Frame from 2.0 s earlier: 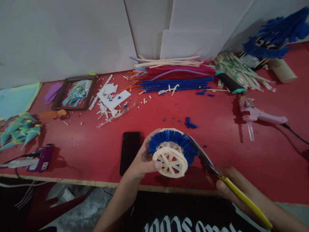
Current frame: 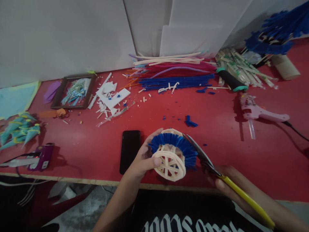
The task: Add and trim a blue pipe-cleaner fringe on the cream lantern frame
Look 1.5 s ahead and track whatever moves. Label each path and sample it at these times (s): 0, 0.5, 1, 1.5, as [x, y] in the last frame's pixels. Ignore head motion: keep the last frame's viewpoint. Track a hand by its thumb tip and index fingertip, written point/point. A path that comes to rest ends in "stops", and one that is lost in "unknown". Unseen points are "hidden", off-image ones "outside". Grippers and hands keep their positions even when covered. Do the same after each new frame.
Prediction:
yellow-handled scissors: [224, 178] [221, 179] [219, 178] [222, 165]
left hand: [160, 162]/[161, 128] [158, 161]/[162, 129] [155, 157]/[160, 130] [171, 163]/[162, 131]
right hand: [215, 179]/[213, 189] [213, 183]/[215, 189] [205, 181]/[214, 191] [205, 162]/[213, 178]

